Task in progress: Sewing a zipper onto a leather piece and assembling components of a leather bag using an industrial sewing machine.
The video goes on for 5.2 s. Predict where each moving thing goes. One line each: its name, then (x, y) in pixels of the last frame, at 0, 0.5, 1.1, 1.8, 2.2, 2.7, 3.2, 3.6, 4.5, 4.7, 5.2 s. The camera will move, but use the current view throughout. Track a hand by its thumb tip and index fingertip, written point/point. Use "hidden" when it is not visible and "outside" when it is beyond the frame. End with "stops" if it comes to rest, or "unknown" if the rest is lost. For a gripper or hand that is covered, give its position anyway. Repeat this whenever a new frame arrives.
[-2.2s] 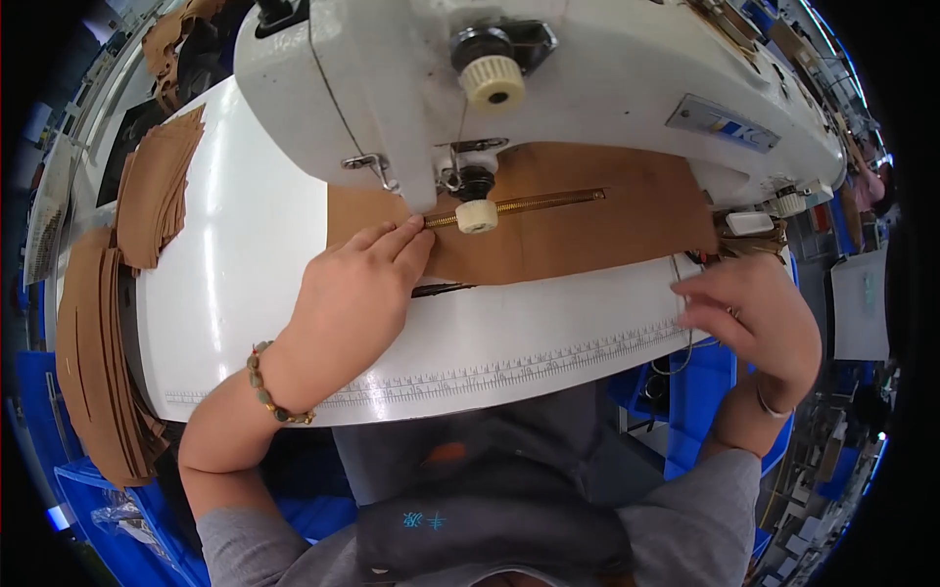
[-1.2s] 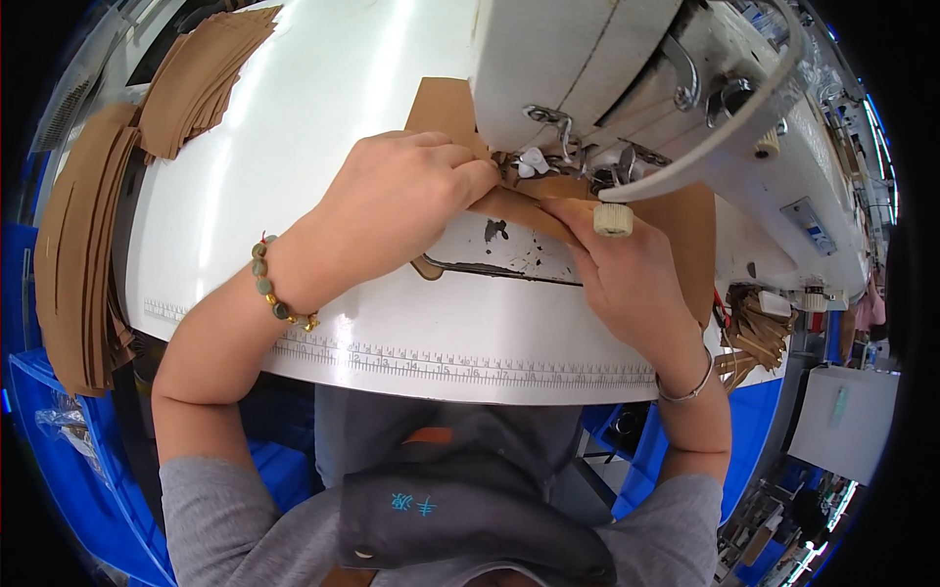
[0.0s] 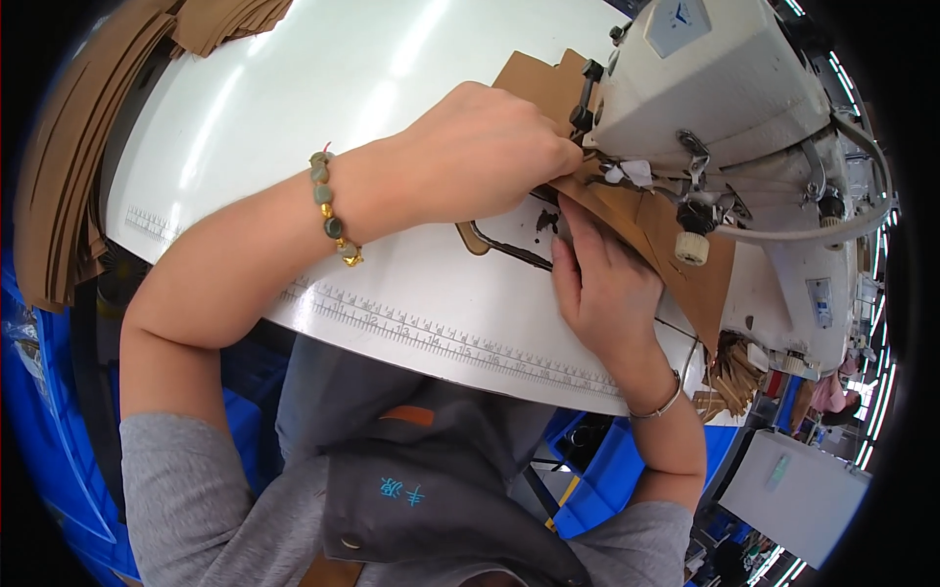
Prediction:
brown leather panel with gold zipper: (656, 227) (657, 227) (657, 228) (659, 228) (658, 230) (654, 227) (649, 226) (657, 226) (634, 228) stops
left hand: (520, 163)/(535, 168) (516, 160)/(536, 165) (526, 169)/(538, 174) (525, 167)/(545, 174) (522, 173)/(542, 175) (513, 183)/(529, 183) (513, 185)/(540, 189) (506, 175)/(540, 182) (486, 110)/(506, 93) (552, 126)/(570, 109) (556, 102)/(570, 102)
right hand: (560, 244)/(564, 192) (561, 239)/(560, 191) (555, 247)/(575, 194) (562, 234)/(552, 199) (561, 235)/(551, 204) (563, 239)/(554, 209) (598, 269)/(608, 241) (576, 251)/(583, 195) (551, 254)/(551, 209) (560, 246)/(560, 209) (567, 238)/(564, 210)

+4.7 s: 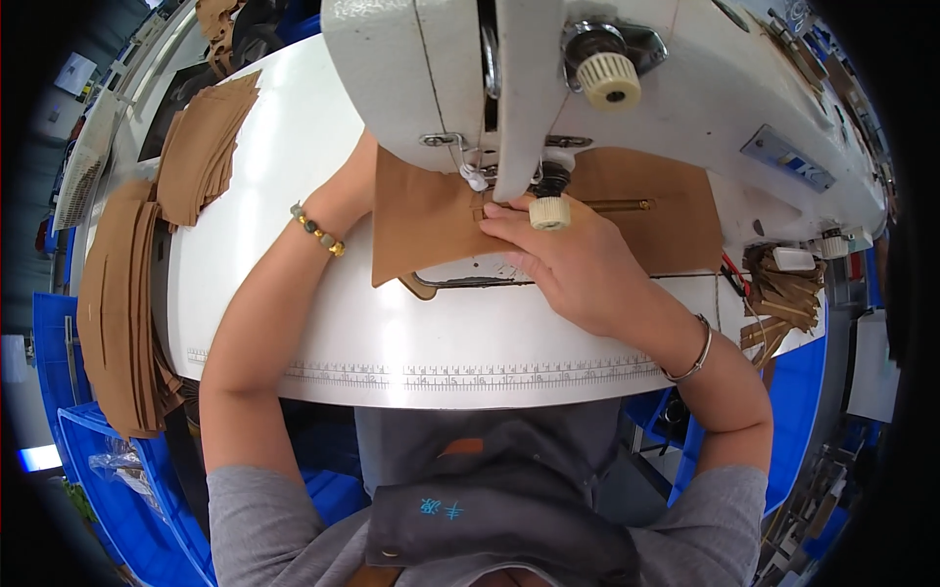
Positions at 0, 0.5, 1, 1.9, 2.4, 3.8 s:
brown leather panel with gold zipper: (583, 198) (584, 193) (588, 201) (576, 194) (566, 183) (564, 187)
left hand: (457, 156)/(471, 129) (455, 132)/(475, 120) (444, 135)/(451, 112) (474, 261)/(479, 206) (487, 256)/(485, 202) (476, 260)/(478, 209)
right hand: (506, 258)/(493, 225) (509, 248)/(500, 224) (514, 263)/(490, 230) (515, 284)/(505, 212) unknown

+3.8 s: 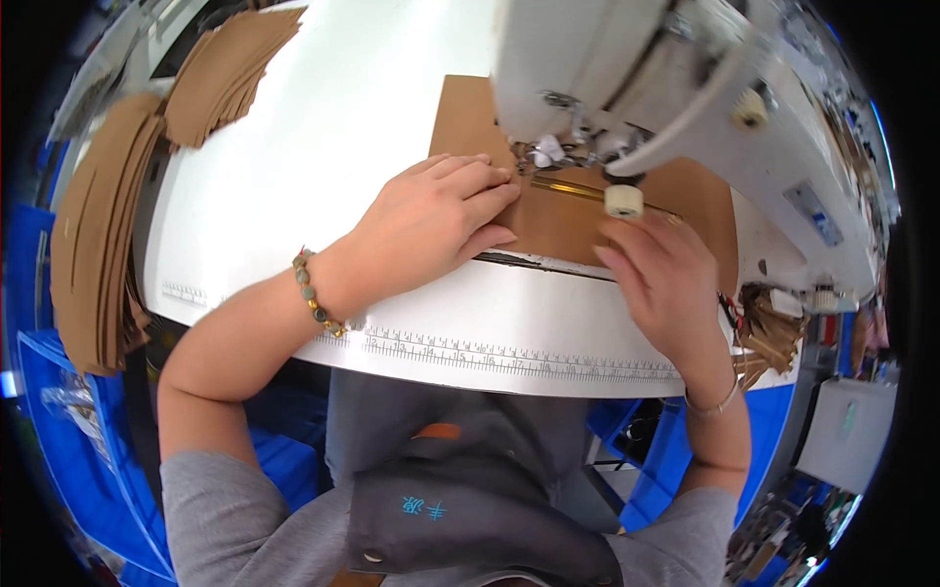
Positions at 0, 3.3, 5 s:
brown leather panel with gold zipper: (602, 188) (607, 188) (560, 287)
left hand: (501, 239)/(514, 189) (492, 218)/(497, 185) (456, 382)/(468, 357)
right hand: (606, 255)/(618, 236) (867, 288)/(865, 277) (563, 413)/(527, 365)

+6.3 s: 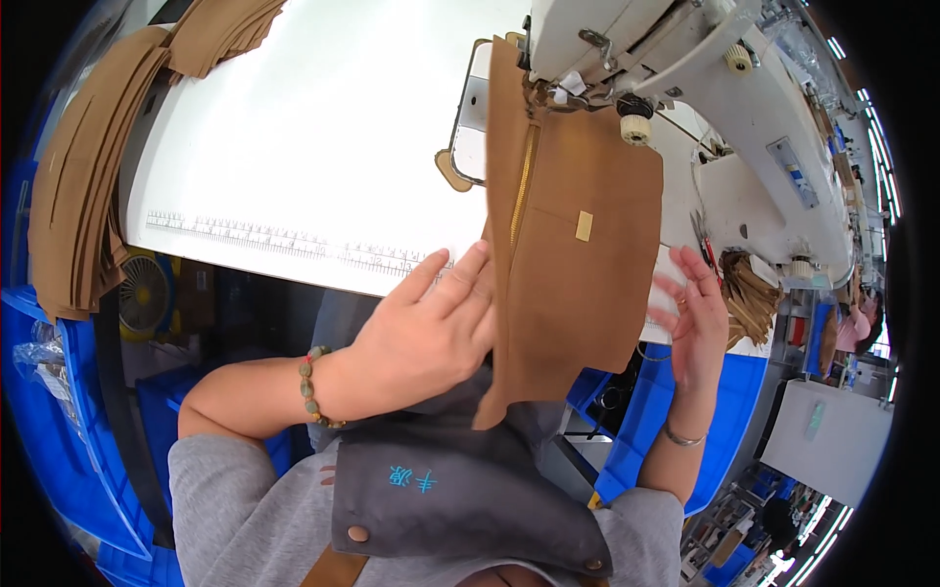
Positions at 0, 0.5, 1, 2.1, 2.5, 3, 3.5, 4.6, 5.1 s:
left hand: (469, 327)/(485, 295) (491, 329)/(490, 304) (490, 332)/(488, 307) (480, 340)/(493, 304) (453, 352)/(487, 314) (376, 308)/(404, 306) (474, 276)/(505, 200) (488, 262)/(517, 149) (493, 254)/(520, 147)
right hand: (703, 280)/(685, 251) (610, 347)/(584, 335) (631, 234)/(610, 214) (620, 251)/(608, 227) (678, 290)/(688, 263) (485, 354)/(491, 291) (510, 311)/(521, 253) (517, 266)/(538, 200) (515, 259)/(536, 196)

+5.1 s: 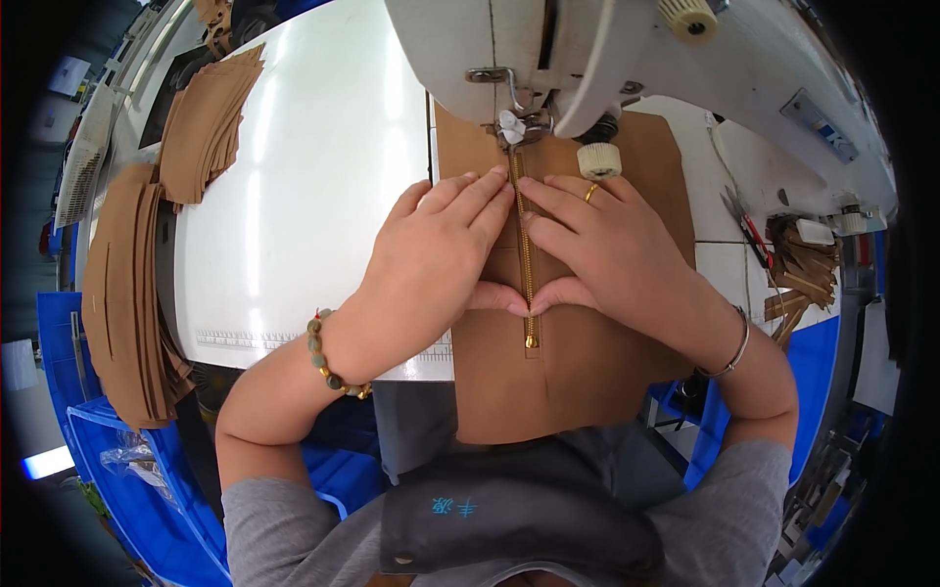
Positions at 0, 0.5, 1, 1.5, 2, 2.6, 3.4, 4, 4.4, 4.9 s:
brown leather panel with gold zipper: (568, 242) (567, 238) (567, 233) (568, 231) (563, 176) (559, 161) (557, 157) (552, 125) (549, 118) (553, 151)
left hand: (511, 306)/(507, 187) (515, 297)/(504, 177) (513, 316)/(503, 204) (509, 355)/(513, 248) (506, 288)/(503, 183) (500, 276)/(490, 194) (507, 283)/(510, 203) (507, 227)/(502, 167) (509, 223)/(500, 170) (437, 188)/(478, 166)
right hand: (537, 303)/(539, 234) (537, 296)/(538, 219) (544, 312)/(533, 215) (547, 366)/(535, 268) (535, 307)/(525, 206) (534, 296)/(530, 214) (541, 288)/(543, 230) (534, 238)/(536, 181) (536, 236)/(530, 170) (541, 278)/(524, 238)

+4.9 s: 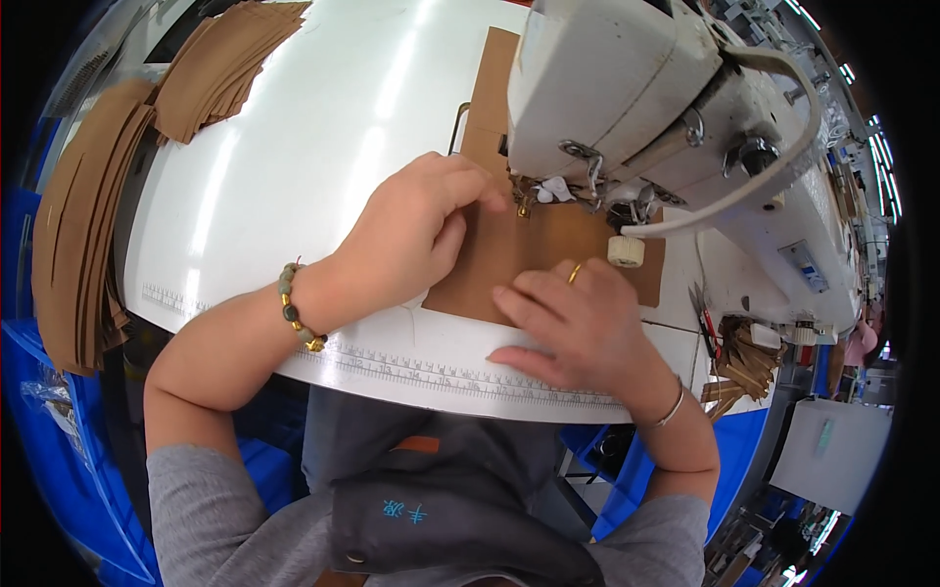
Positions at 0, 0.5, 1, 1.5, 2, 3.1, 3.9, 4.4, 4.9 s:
left hand: (442, 212)/(488, 204) (470, 228)/(472, 209) (490, 244)/(496, 233) (456, 263)/(447, 262) (489, 284)/(507, 223) (494, 270)/(503, 208) (495, 267)/(506, 201) (506, 273)/(518, 226) (506, 273)/(512, 219)
right hand: (514, 325)/(512, 284) (577, 256)/(584, 240) (574, 252)/(583, 241) (517, 271)/(518, 226) (510, 287)/(518, 241) (509, 270)/(519, 225) (508, 265)/(519, 222) (866, 302)/(863, 298) (843, 332)/(836, 325)

